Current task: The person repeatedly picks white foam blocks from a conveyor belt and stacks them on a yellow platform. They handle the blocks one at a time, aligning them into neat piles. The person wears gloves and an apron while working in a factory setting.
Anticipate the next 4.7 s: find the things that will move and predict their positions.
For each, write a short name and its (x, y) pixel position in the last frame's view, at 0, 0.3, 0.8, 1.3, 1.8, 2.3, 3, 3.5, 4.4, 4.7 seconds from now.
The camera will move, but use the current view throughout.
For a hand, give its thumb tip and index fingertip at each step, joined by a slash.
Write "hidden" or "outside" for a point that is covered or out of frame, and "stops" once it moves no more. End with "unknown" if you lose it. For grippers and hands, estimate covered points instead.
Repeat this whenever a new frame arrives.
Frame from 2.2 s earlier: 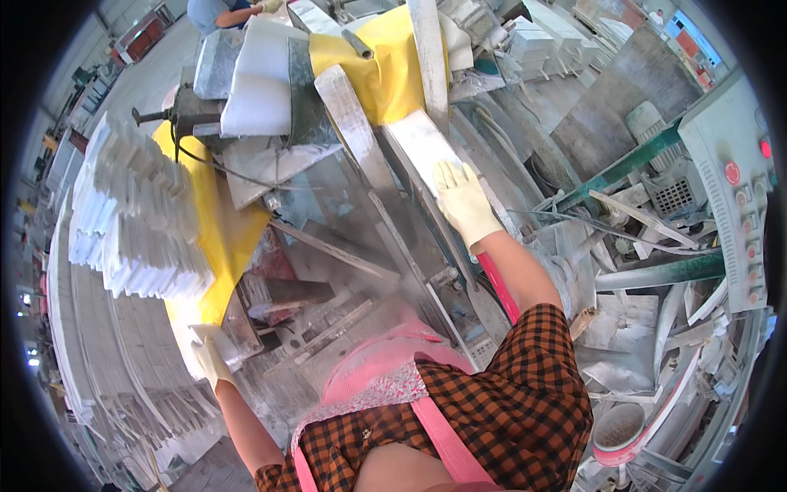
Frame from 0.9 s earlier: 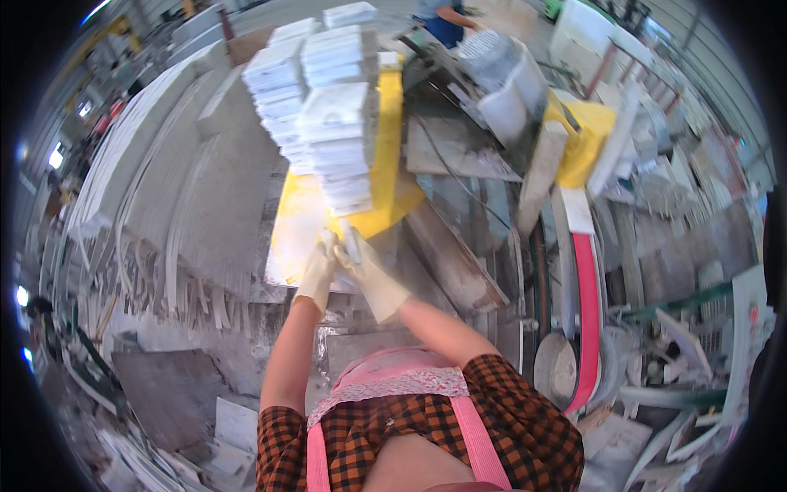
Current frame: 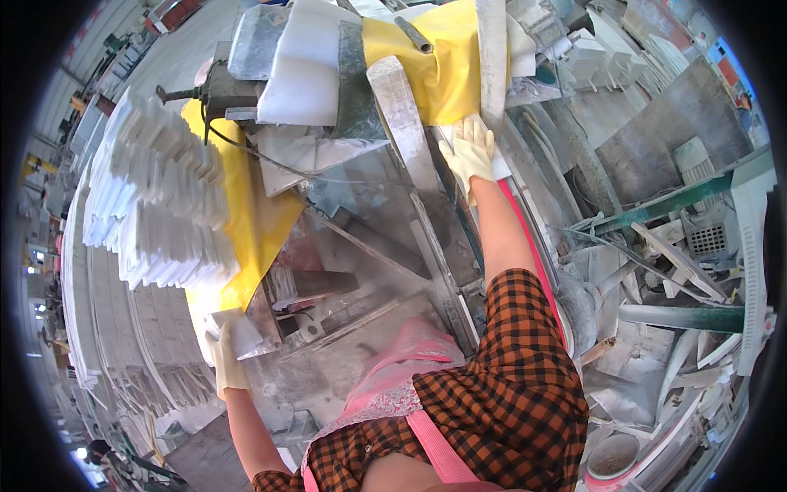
bunch of white square blocks: (240, 333) (240, 332) (238, 328) (237, 329) (240, 326) (252, 329) (247, 321) stops
white square block: (484, 165) (491, 176) (499, 212) (503, 209) (294, 288) (247, 334) hidden hidden hidden hidden
left hand: (225, 321)/(213, 317) (226, 320)/(212, 318) (225, 314)/(214, 310) (224, 316)/(219, 311) (228, 310)/(219, 314) (243, 314)/(223, 318) (241, 313)/(229, 313) stops
right hand: (443, 144)/(461, 121) (455, 170)/(470, 142) (499, 218)/(499, 185) (498, 216)/(498, 189) (310, 266)/(306, 258) (262, 321)/(239, 297) (265, 302)/(244, 296) (251, 299)/(235, 296) (282, 333)/(240, 294) (271, 338)/(233, 290)

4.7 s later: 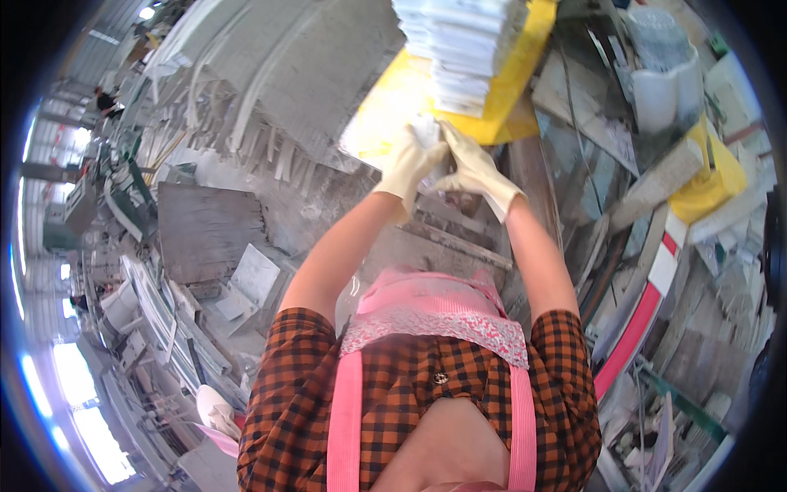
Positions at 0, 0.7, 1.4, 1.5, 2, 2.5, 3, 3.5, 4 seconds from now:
bunch of white square blocks: (429, 150) (447, 144) (402, 144) (401, 141) (395, 140) (411, 147) (408, 148) (418, 137) (411, 143)
white square block: (663, 268) (663, 268) (663, 268) (663, 268) (658, 285) (610, 216) (434, 141) hidden hidden
left hand: (450, 145)/(413, 128) (450, 150)/(433, 138) (419, 129)/(393, 113) (415, 128)/(394, 113) (407, 126)/(385, 110) (426, 127)/(396, 119) (426, 131)/(401, 124) (421, 129)/(413, 123) (432, 127)/(397, 113)
right hand: (432, 189)/(442, 122) (429, 182)/(449, 113) (554, 197)/(556, 192) (629, 253)/(628, 246) (635, 289)/(654, 272) (614, 221)/(607, 209) (417, 150)/(440, 127) (406, 158)/(433, 135) (400, 173)/(431, 140)

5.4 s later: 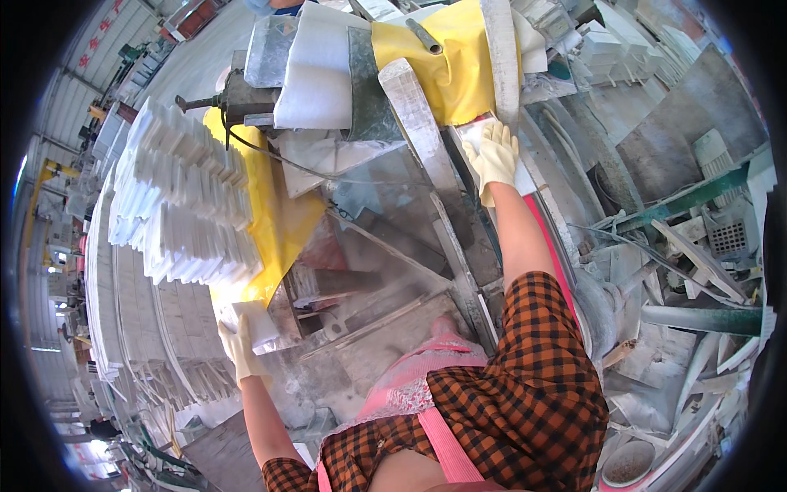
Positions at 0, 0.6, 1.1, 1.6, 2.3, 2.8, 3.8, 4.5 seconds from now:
bunch of white square blocks: (252, 327) (253, 318) (252, 319) (251, 322) (246, 320) (239, 318) (238, 314) (261, 319)
white square block: (512, 178) (534, 255) (541, 258) (521, 216) (394, 223) (250, 306) hidden hidden
white square block: (482, 139) (482, 139) (482, 139) (518, 216) (385, 211) (244, 297) hidden hidden
left hand: (241, 313)/(219, 319) (241, 303)/(222, 307) (239, 303)/(223, 306) (239, 306)/(224, 306) (239, 295)/(224, 294) (237, 301)/(233, 294) (233, 299)/(229, 294) (260, 310)/(231, 321)
right hand: (467, 144)/(491, 125) (532, 246)/(540, 214) (539, 258)/(543, 230) (523, 225)/(522, 197) (377, 223)/(383, 229) (245, 315)/(248, 293) (287, 325)/(285, 310) (286, 298)/(272, 290)

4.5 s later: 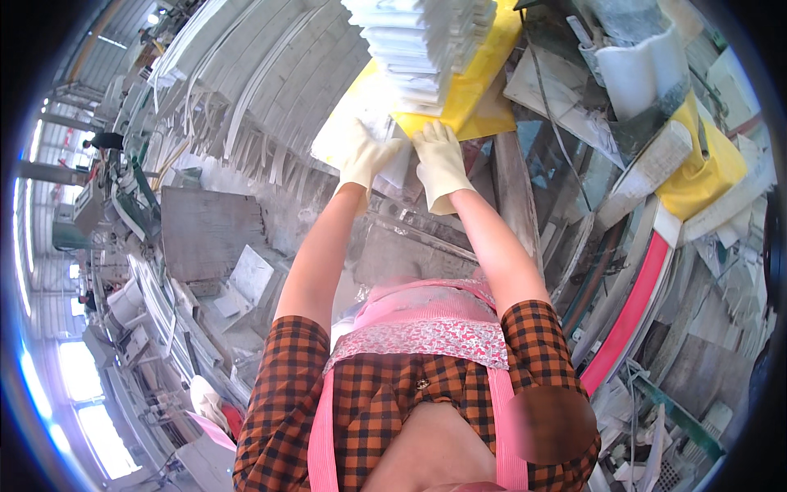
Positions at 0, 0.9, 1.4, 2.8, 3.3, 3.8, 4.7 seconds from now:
bunch of white square blocks: (387, 150) (366, 146) (301, 151) (247, 95) (303, 32) (307, 4) (313, 4)
left hand: (401, 144)/(354, 124) (365, 137)/(357, 126) (288, 145)/(321, 135) (234, 87)/(255, 82) (295, 65)/(291, 51) stops
right hand: (424, 157)/(419, 138) (438, 144)/(426, 141) (306, 134)/(308, 110) (241, 95)/(259, 81) (298, 38)/(318, 13) (310, 12)/outside (318, 10)/outside

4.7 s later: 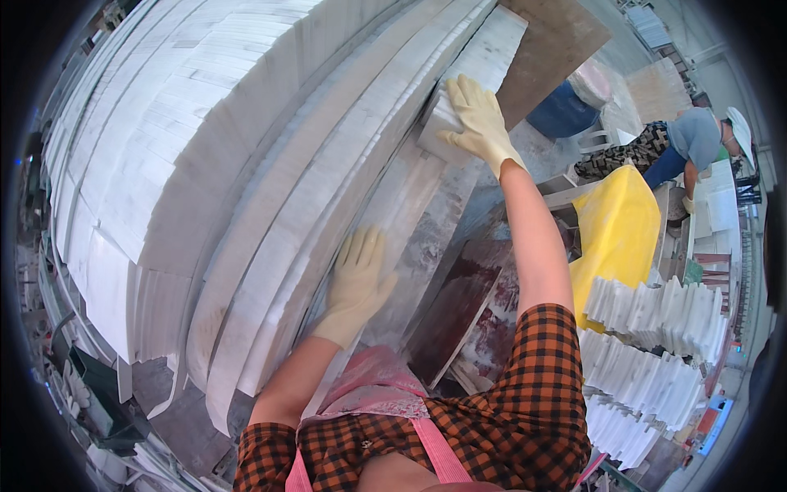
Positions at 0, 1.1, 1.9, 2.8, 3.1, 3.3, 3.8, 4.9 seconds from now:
bunch of white square blocks: (450, 125) (450, 127) (445, 127) (436, 133) (444, 131) stops
left hand: (391, 276)/(380, 233) (389, 277)/(379, 235) (386, 274)/(376, 232) (387, 274)/(377, 233) (385, 273)/(375, 233) (383, 276)/(373, 234) (382, 276)/(372, 234) (384, 260)/(375, 221)
right hand: (444, 135)/(451, 81) (490, 122)/(473, 116) (452, 116)/(468, 95) (421, 117)/(438, 76) (531, 130)/(521, 119) (523, 123)/(505, 118) (511, 131)/(499, 120) (463, 287)/(449, 269)

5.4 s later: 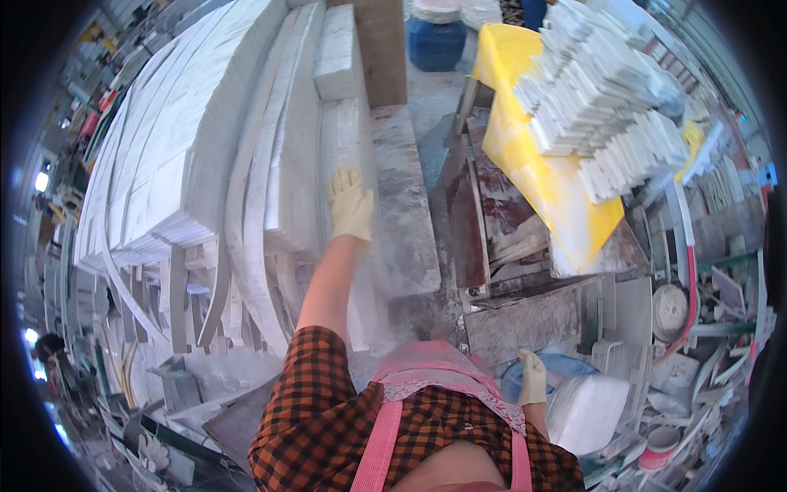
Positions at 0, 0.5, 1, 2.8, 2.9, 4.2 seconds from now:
left hand: (368, 191)/(349, 166) (351, 215)/(340, 195) (419, 210)/(411, 201) (599, 233)/(589, 231) (599, 233)/(589, 231) (605, 241)/(598, 243)
right hand: (526, 355)/(519, 353) (551, 401)/(547, 399) (598, 363)/(591, 358) (672, 263)/(682, 258) (671, 264)/(682, 258) (666, 274)/(682, 265)

